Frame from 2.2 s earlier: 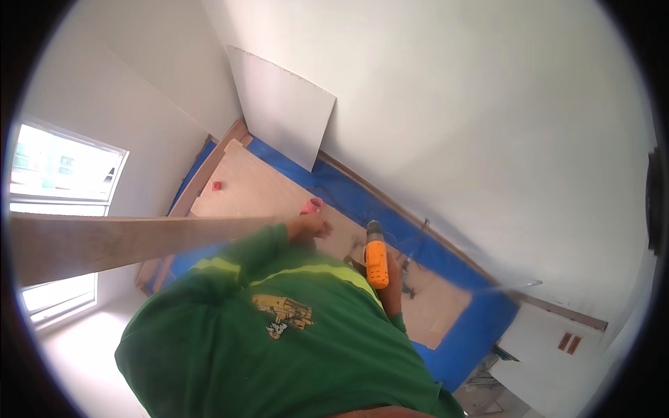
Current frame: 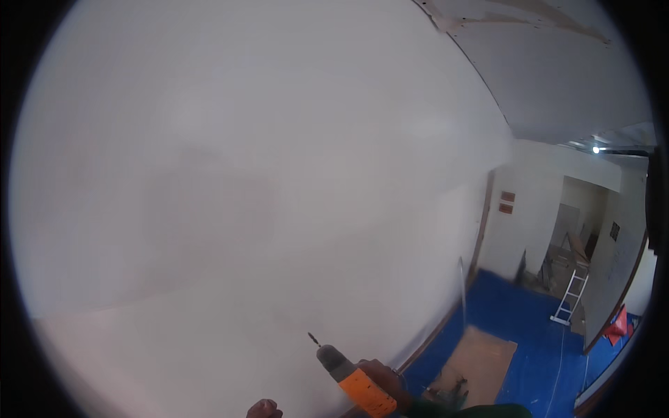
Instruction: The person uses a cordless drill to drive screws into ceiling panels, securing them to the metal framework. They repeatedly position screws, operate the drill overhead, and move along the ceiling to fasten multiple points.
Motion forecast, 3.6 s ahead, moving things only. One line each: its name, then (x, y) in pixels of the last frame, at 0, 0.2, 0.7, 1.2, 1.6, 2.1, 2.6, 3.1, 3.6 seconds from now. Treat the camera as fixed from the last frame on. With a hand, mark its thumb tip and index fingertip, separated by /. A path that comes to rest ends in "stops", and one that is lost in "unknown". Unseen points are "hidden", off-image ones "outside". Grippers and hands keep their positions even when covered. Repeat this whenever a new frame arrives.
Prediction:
orange cordless drill: (358, 385) (355, 366) (400, 344) (477, 349) (508, 355) (474, 373) (459, 382) (459, 386) (452, 394)
left hand: (269, 400)/(272, 408) (264, 349)/(263, 352) (290, 294)/(297, 305) (423, 90)/(425, 88) (386, 25)/(394, 32) (398, 25)/(409, 29) (391, 29)/(400, 28) (411, 18)/(416, 23) (382, 11)/(383, 11)
right hand: (354, 382)/(350, 369) (351, 353)/(350, 339) (387, 327)/(388, 319) (485, 336)/(468, 331) (500, 348)/(491, 341) (464, 367)/(461, 360) (443, 381)/(445, 369) (434, 393)/(440, 379) (425, 402)/(431, 391)

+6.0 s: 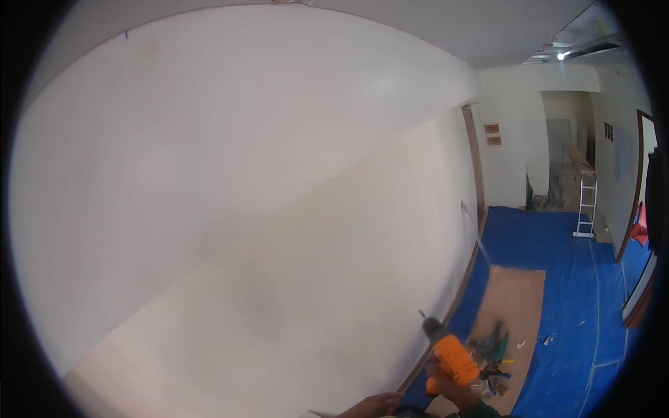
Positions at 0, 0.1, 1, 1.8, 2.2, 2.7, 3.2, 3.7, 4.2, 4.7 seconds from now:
orange cordless drill: (452, 355) (447, 355) (414, 360) (386, 380) (381, 386) (378, 385) (361, 368) (224, 187) (188, 116) (180, 102)
small black screw: hidden hidden hidden (319, 338) (315, 340) (317, 339) (282, 299) (166, 63) (151, 35) (151, 26)
left hand: (390, 395)/(398, 396) (388, 394)/(395, 394) (338, 358)/(351, 357) (309, 339)/(322, 340) (301, 338)/(314, 340) (307, 336)/(321, 338) (283, 307)/(294, 302) (156, 70)/(178, 75) (147, 36)/(161, 45) (150, 25)/(160, 34)
right hand: (437, 368)/(439, 359) (425, 368)/(426, 360) (388, 371)/(391, 364) (379, 382)/(373, 371) (377, 391)/(370, 375) (375, 386)/(367, 373) (366, 348)/(363, 336) (254, 168)/(258, 150) (214, 113)/(222, 90) (210, 97)/(217, 76)

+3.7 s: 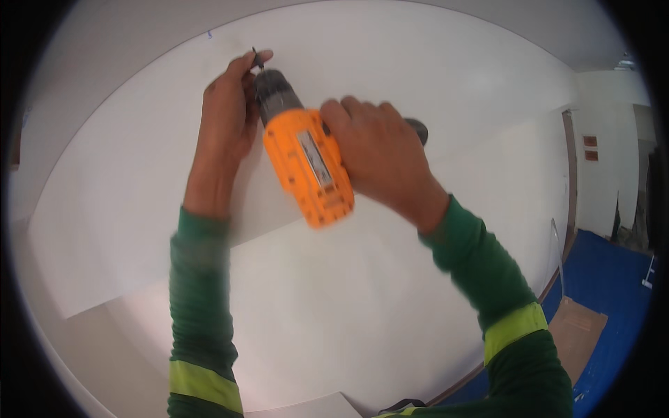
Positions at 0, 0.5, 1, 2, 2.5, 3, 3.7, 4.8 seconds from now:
orange cordless drill: (303, 155) (278, 94) (271, 83) (259, 92) (264, 88) (266, 67) (264, 57) (264, 53)
small black screw: (254, 51) (241, 29) (241, 20) (240, 32) (234, 35) (237, 6) hidden hidden
left hand: (245, 57)/(267, 60) (235, 29)/(250, 35) (235, 20)/(248, 27) (286, 120)/(267, 141) (314, 113)/(263, 126) (316, 90)/(265, 106) (315, 78)/(264, 101) (311, 76)/(264, 100)
right hand: (333, 142)/(336, 126) (302, 93)/(309, 74) (299, 80)/(303, 62) (286, 86)/(291, 76) (294, 83)/(294, 69) (300, 67)/(300, 51) (298, 59)/(297, 37) (294, 56)/(295, 37)

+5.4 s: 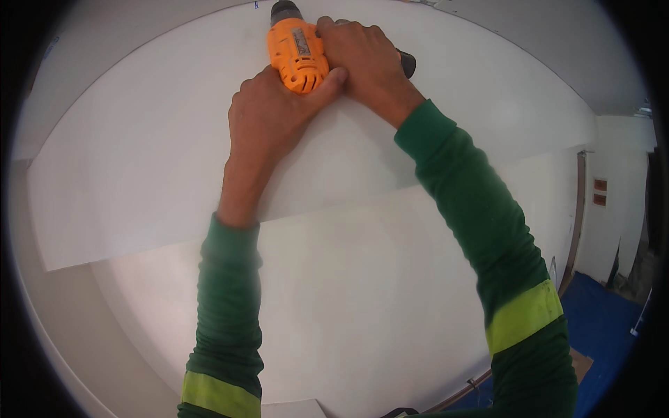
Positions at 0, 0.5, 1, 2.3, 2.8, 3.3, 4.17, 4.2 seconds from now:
orange cordless drill: (297, 50) (314, 83) (326, 94) (444, 247) (450, 351) (454, 392) hidden hidden
left hand: (344, 80)/(293, 98) (343, 144)/(299, 131) outside/(250, 3) unknown
right hand: (328, 58)/(332, 43) (341, 87)/(348, 67) (351, 105)/(365, 81) (451, 253)/(470, 248) (448, 357)/(463, 348) (452, 398)/(468, 393) unknown

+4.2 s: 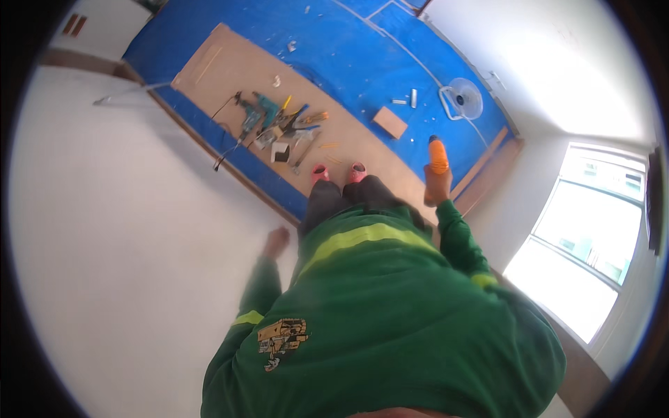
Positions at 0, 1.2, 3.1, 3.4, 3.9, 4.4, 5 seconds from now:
orange cordless drill: (438, 156) (472, 160) (439, 96) (356, 62) (298, 103) (309, 93) hidden
left hand: (285, 231)/(285, 237) (330, 107)/(323, 116) (326, 120)/(325, 123) (314, 122)/(313, 122) (276, 169)/(270, 172) (282, 81)/(269, 85) (314, 54)/(310, 54)
right hand: (425, 166)/(429, 165) (448, 174)/(450, 177) (445, 99)/(448, 98) (366, 67)/(361, 60) (316, 116)/(310, 110) (317, 70)/(313, 71) (404, 77)/(406, 80)

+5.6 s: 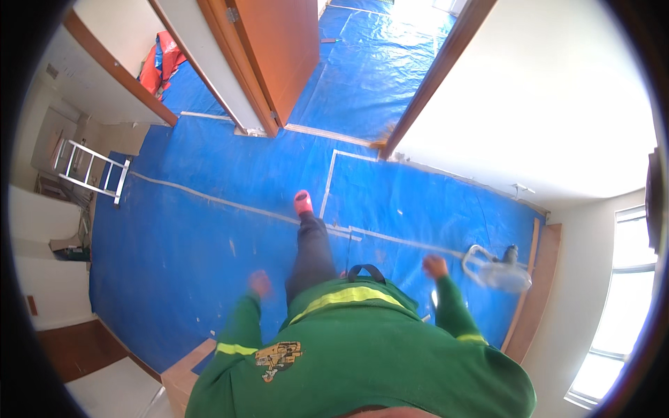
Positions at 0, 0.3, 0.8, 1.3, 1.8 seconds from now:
left hand: (261, 269)/(263, 267) (260, 200)/(260, 201) (288, 143)/(288, 146) (295, 107)/(296, 112) (332, 32)/(328, 40)
right hand: (423, 257)/(423, 255) (407, 267)/(411, 265) (386, 167)/(387, 171) (395, 70)/(398, 71) (377, 10)/(378, 13)

